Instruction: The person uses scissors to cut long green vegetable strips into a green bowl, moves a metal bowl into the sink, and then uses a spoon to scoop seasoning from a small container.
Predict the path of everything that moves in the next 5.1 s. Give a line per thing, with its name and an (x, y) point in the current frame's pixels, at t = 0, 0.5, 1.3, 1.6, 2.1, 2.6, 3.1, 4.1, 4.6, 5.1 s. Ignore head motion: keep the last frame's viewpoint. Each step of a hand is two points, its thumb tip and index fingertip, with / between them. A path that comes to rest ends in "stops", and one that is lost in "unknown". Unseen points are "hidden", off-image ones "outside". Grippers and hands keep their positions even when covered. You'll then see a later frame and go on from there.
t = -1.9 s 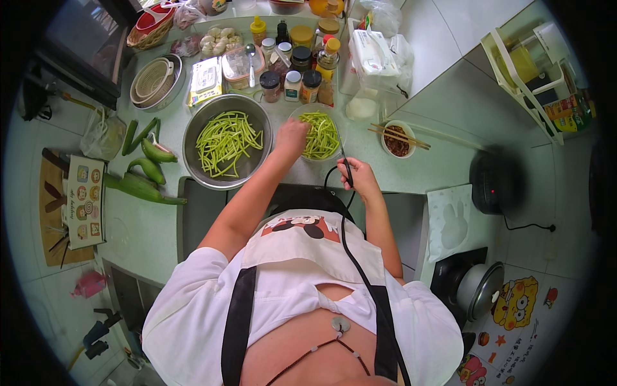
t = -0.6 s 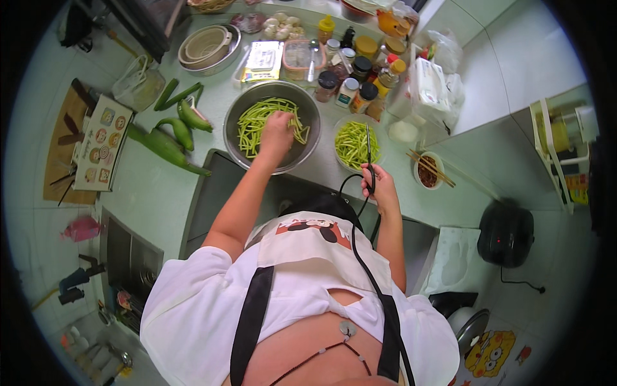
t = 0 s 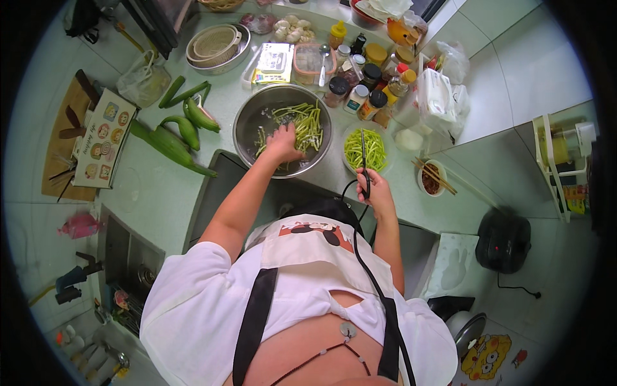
black-handled scissors: (364, 170) (365, 169) (365, 171) (364, 169) (369, 163) (371, 164) (372, 166) (372, 169) (377, 173) (383, 177)
bunch of long green vegetable strips: hidden hidden hidden hidden (278, 123) (274, 116) (272, 116) (277, 108) (355, 125) (356, 128)
left hand: (300, 153)/(290, 129) (288, 130)/(287, 118) (279, 131)/(262, 121) (283, 138)/(275, 127) (284, 127)/(285, 121) (278, 124)/(280, 108) (278, 120)/(277, 113) (273, 102)/(277, 108) (352, 118)/(353, 125) (357, 127)/(358, 131)

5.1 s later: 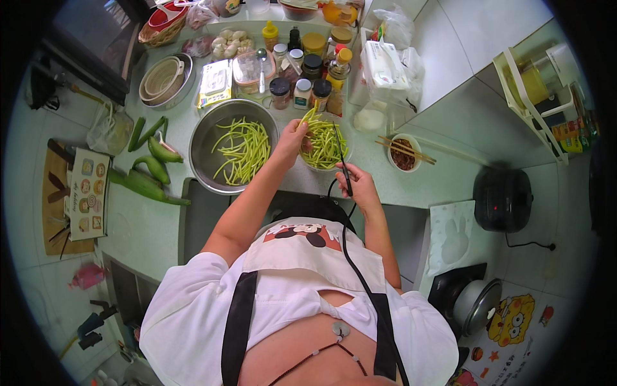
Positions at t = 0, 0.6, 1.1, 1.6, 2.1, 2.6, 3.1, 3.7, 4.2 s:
bunch of long green vegetable strips: (306, 124) (304, 125) (307, 126) (313, 130) (314, 132) (313, 132) (316, 137) (313, 135) (307, 129)
left hand: (306, 122)/(310, 126) (308, 127)/(308, 126) (311, 130)/(310, 129) (317, 134)/(316, 134) (315, 136)/(313, 135) (315, 136)/(315, 133) (317, 141)/(314, 135) (314, 139)/(311, 132) (308, 130)/(310, 133)
right hand: (338, 175)/(337, 166) (333, 172)/(331, 170) (331, 170)/(331, 169) (331, 168)/(329, 172) (332, 172)/(331, 177) (331, 174)/(332, 172) (329, 176)/(331, 174) stops

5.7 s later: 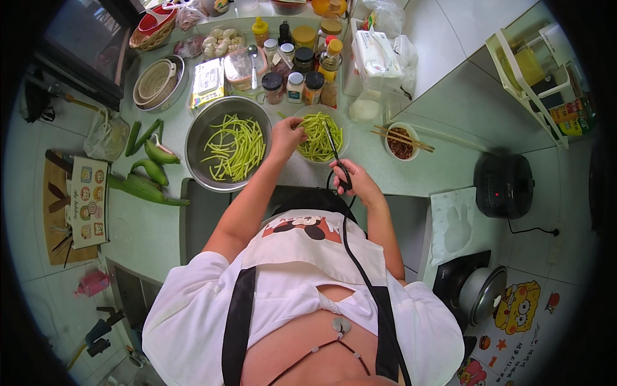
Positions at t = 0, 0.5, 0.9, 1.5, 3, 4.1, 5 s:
bunch of long green vegetable strips: (303, 124) (309, 127) (309, 131) (312, 143) hidden hidden hidden
left hand: (301, 128)/(303, 122) (308, 127)/(309, 124) (307, 130)/(308, 127) (311, 134)/(314, 134) (308, 144)/(300, 131) (311, 139)/(311, 137) (294, 141)/(297, 136)

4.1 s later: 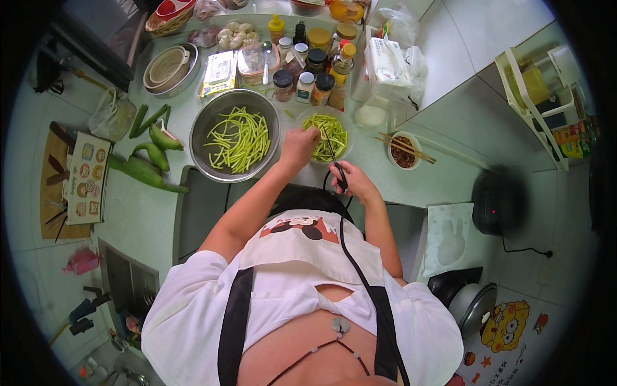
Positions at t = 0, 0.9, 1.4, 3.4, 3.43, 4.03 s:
left hand: (316, 139)/(316, 137) (299, 139)/(302, 135) (307, 138)/(304, 134) (242, 128)/(237, 123) (243, 132)/(236, 126) (262, 151)/(252, 140)

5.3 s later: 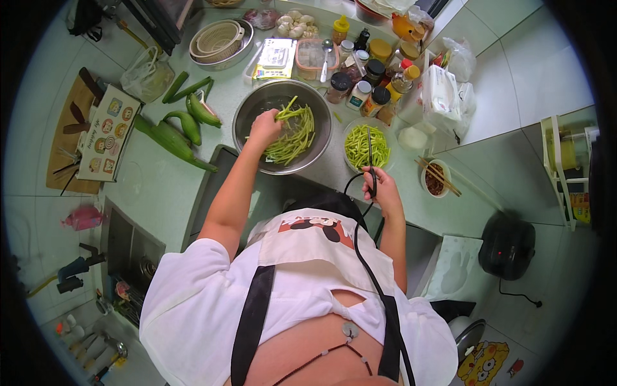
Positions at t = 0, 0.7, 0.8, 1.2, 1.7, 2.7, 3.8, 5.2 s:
black-handled scissors: (371, 167) (371, 166) (372, 166) (378, 172) (378, 168) (380, 172) (382, 172) (394, 177)
small bunch of long green vegetable strips: (283, 113) (264, 106) (264, 105) (275, 90) (368, 110) (362, 123) (372, 143) (370, 133)
left hand: (282, 122)/(280, 116) (262, 109)/(256, 111) (262, 108)/(256, 110) (275, 90)/(281, 95) (365, 116)/(359, 116) (364, 129)/(362, 132) (365, 143)/(366, 141) (372, 127)/(375, 128)
right hand: (366, 174)/(364, 171) (366, 172)/(364, 170) (367, 173)/(365, 170) (373, 179)/(370, 175) (375, 175)/(369, 175) (377, 176)/(371, 178) (380, 176)/(373, 179) (388, 179)/(385, 179)

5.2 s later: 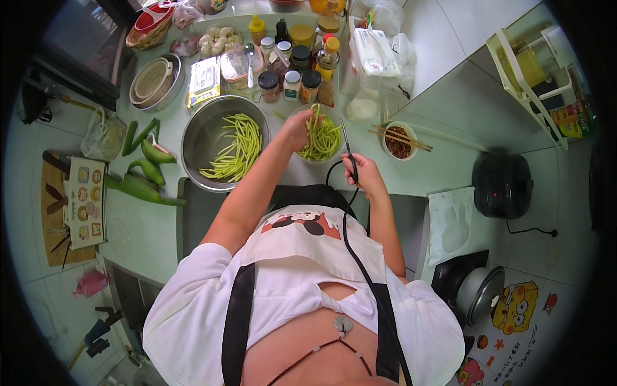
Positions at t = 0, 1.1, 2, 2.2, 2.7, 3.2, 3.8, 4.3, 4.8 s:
black-handled scissors: (350, 155) (336, 161) (349, 162) (350, 161) (347, 158) (346, 156) (335, 153) (344, 157) (335, 163)
single long green vegetable strip: hidden hidden hidden hidden (314, 126) (294, 117) (316, 133) (318, 128) (322, 136)
left hand: (314, 113)/(318, 112) (309, 122)/(313, 122) (308, 141)/(319, 136) (312, 139)/(318, 136) (316, 133)/(314, 129) (302, 118)/(305, 123) (312, 130)/(315, 132) (313, 129)/(315, 129) (318, 138)/(320, 143)
right hand: (344, 159)/(342, 160) (332, 167)/(331, 167) (343, 165)/(341, 164) (344, 164)/(342, 164) (343, 163)/(340, 163) (350, 161)/(340, 164) (338, 158)/(331, 162) (343, 162)/(338, 166) (333, 168)/(331, 171)

